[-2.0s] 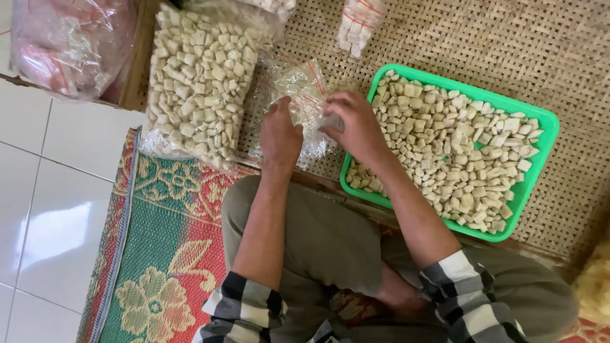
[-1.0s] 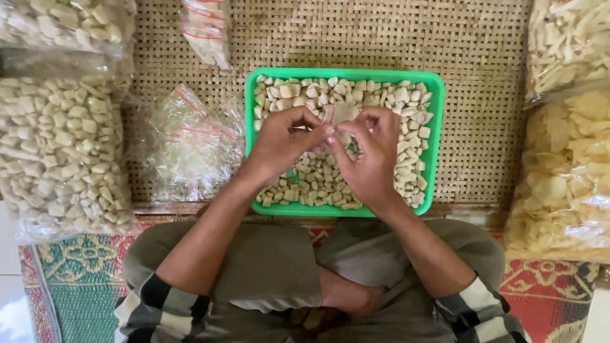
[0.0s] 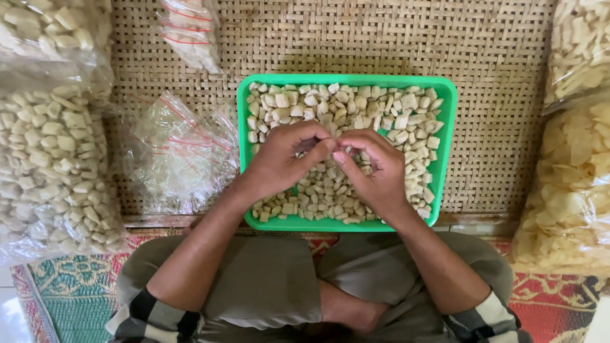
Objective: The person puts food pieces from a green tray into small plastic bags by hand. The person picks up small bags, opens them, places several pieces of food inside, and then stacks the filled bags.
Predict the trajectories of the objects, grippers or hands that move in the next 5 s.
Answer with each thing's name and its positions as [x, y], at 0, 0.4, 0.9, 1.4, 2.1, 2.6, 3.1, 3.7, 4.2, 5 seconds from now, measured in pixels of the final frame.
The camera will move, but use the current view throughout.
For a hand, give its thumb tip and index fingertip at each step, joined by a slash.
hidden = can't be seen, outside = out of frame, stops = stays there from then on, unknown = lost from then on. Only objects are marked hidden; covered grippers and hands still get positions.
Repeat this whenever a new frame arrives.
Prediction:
small clear zip bag with red seal: [335, 141] [335, 142] [331, 137] [330, 140] [334, 148] [331, 149] [330, 152] [330, 152] [330, 152] [331, 146]
right hand: [336, 153]/[338, 142] [332, 153]/[335, 141] [332, 152]/[335, 140] [331, 151]/[332, 141] [341, 151]/[341, 155] [337, 152]/[335, 150] [333, 157]/[329, 152] [336, 160]/[334, 156] [334, 159]/[333, 155] [335, 150]/[330, 151]

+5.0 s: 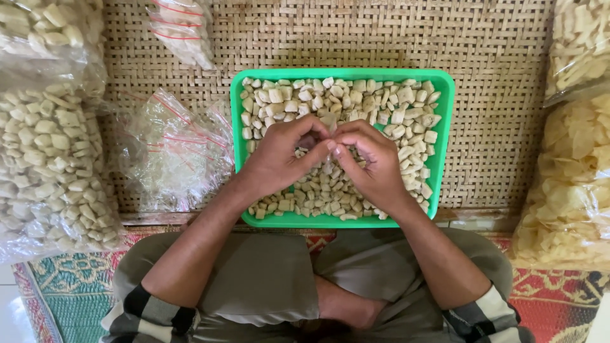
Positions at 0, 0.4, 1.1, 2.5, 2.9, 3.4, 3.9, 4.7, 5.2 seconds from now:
small clear zip bag with red seal: [330, 141] [326, 134] [324, 134] [336, 138] [330, 139] [347, 127] [346, 131] [319, 165] [319, 148]
left hand: [327, 146]/[325, 143] [322, 138]/[324, 136] [321, 137]/[325, 135] [327, 144]/[314, 151] [333, 153]/[325, 163] [308, 127]/[314, 112] [306, 136]/[311, 141] [328, 181]/[339, 140] [330, 165]/[332, 120]
right hand: [334, 145]/[329, 146] [328, 143]/[328, 143] [327, 145]/[330, 135] [351, 139]/[347, 144] [342, 141]/[328, 139] [364, 142]/[357, 131] [354, 154]/[360, 121] [325, 164]/[325, 168] [393, 106]/[399, 86]

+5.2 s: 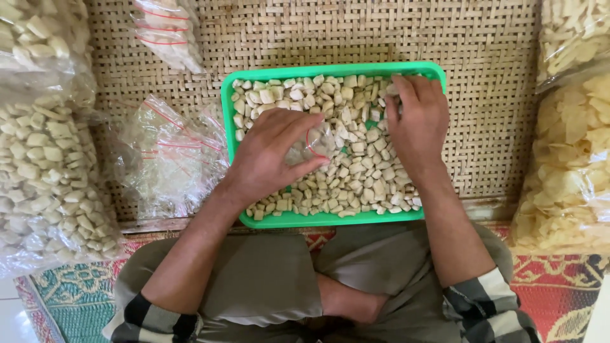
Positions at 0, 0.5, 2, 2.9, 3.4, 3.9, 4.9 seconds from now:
small clear zip bag with red seal: [313, 145] [316, 140] [334, 131] [339, 132] [338, 132] [299, 88] [297, 75]
square cream food piece: [392, 91] [349, 130] [310, 139] [319, 136] [312, 144] [278, 105] [274, 98]
left hand: [325, 162]/[324, 116] [328, 156]/[323, 110] [301, 116]/[308, 113] [304, 130]/[315, 126] [313, 135]/[320, 126] [273, 97]/[279, 85] [266, 93]/[272, 79]
right hand: [388, 98]/[392, 77] [344, 141]/[358, 128] [349, 144]/[324, 136] [353, 138]/[328, 127] [355, 138]/[332, 125] [348, 129]/[345, 111] [327, 142]/[325, 113]

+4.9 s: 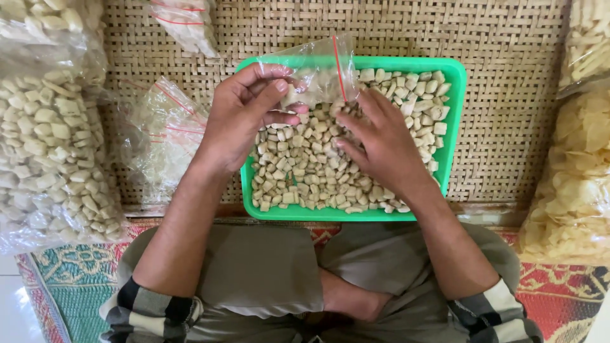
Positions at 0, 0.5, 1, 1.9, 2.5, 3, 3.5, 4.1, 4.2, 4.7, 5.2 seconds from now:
small clear zip bag with red seal: [313, 72] [311, 70] [310, 69] [307, 64] [296, 50] [300, 56] [335, 100] [339, 120] [337, 120] [332, 114] [337, 115]
square cream food piece: [289, 94] [286, 93] [286, 92] [283, 89] [274, 80] [276, 84] [305, 115] [316, 130] [316, 130] [304, 120] [308, 119]
oblong cream food piece: hidden hidden hidden hidden hidden hidden [402, 110] [356, 120] [352, 117] [352, 114] [357, 113]
left hand: [281, 89]/[288, 75] [280, 87]/[285, 73] [279, 88]/[284, 73] [275, 84]/[280, 69] [264, 73]/[268, 54] [267, 77]/[273, 57] [302, 106]/[306, 101] [319, 122]/[328, 103] [325, 127]/[329, 101] [334, 119]/[318, 80] [333, 122]/[325, 101]
right hand: [337, 142]/[337, 112] [369, 109]/[365, 92] [351, 115]/[348, 102] [315, 163]/[314, 132] [305, 117]/[293, 102] [306, 115]/[298, 98] [410, 124]/[422, 104] [366, 132]/[373, 116] [362, 130]/[368, 114] [368, 124]/[375, 112] [361, 123]/[372, 113]

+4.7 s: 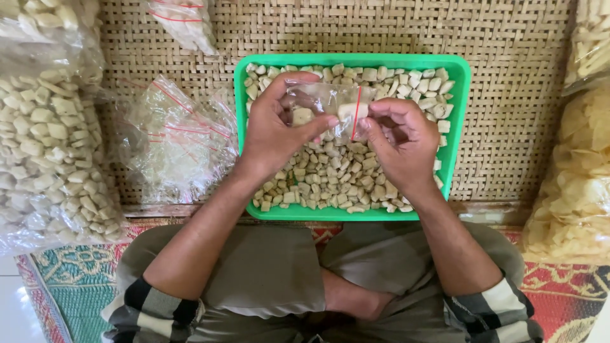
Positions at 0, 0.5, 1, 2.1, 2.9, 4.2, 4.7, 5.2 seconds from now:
small clear zip bag with red seal: [332, 111] [337, 112] [333, 112] [338, 119] [337, 127] [320, 99] [332, 112] [335, 117]
oblong cream food piece: [353, 111] [357, 110] [348, 112] [321, 106] [311, 128] [293, 99] [305, 109] [310, 115]
rectangular cream food piece: hidden hidden hidden hidden hidden [400, 100] [365, 112] [346, 107]
left hand: [334, 116]/[318, 76] [333, 119]/[325, 98] [337, 125]/[321, 81] [320, 119]/[336, 100] [318, 105]/[330, 109] [305, 103]/[311, 89] [316, 112]/[324, 100] [323, 120]/[331, 104]
right hand: [368, 122]/[375, 109] [362, 120]/[373, 110] [356, 117]/[363, 118] [358, 119]/[339, 114] [371, 128]/[345, 141] [399, 112]/[395, 97] [369, 123]/[378, 112] [362, 112]/[367, 112]

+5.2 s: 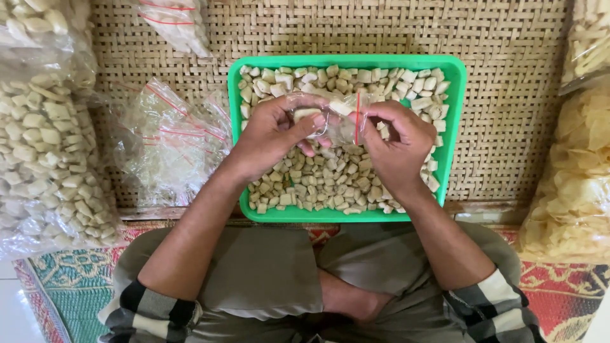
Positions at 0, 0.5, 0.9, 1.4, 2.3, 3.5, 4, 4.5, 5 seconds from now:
small clear zip bag with red seal: [332, 117] [333, 121] [328, 128] [328, 138] [331, 130] [318, 100] [309, 80] [320, 95] [325, 112]
square cream food piece: hidden hidden hidden [312, 158] [306, 144] [296, 118] hidden hidden hidden
oblong cream food piece: [307, 115] [310, 122] [303, 127] hidden hidden hidden [287, 89] [296, 101] [305, 114]
rectangular cream food piece: [343, 107] [338, 108] [329, 114] [327, 130] [310, 116] [291, 86] [284, 75] [295, 86] [305, 101]
small cream food piece: hidden hidden hidden hidden hidden [362, 118] [363, 119] [371, 101] [352, 111]
left hand: [320, 121]/[328, 105] [320, 133]/[332, 113] [316, 134]/[332, 117] [317, 151]/[334, 135] [298, 123]/[313, 124] [296, 95]/[300, 87] [298, 103]/[295, 71] [308, 119]/[307, 76] [316, 132]/[321, 94]
right hand: [359, 112]/[364, 112] [354, 109]/[360, 108] [342, 123]/[351, 115] [340, 125]/[346, 125] [354, 124]/[333, 121] [365, 109]/[360, 93] [372, 129]/[365, 117] [380, 116]/[379, 94] [352, 126]/[351, 108]

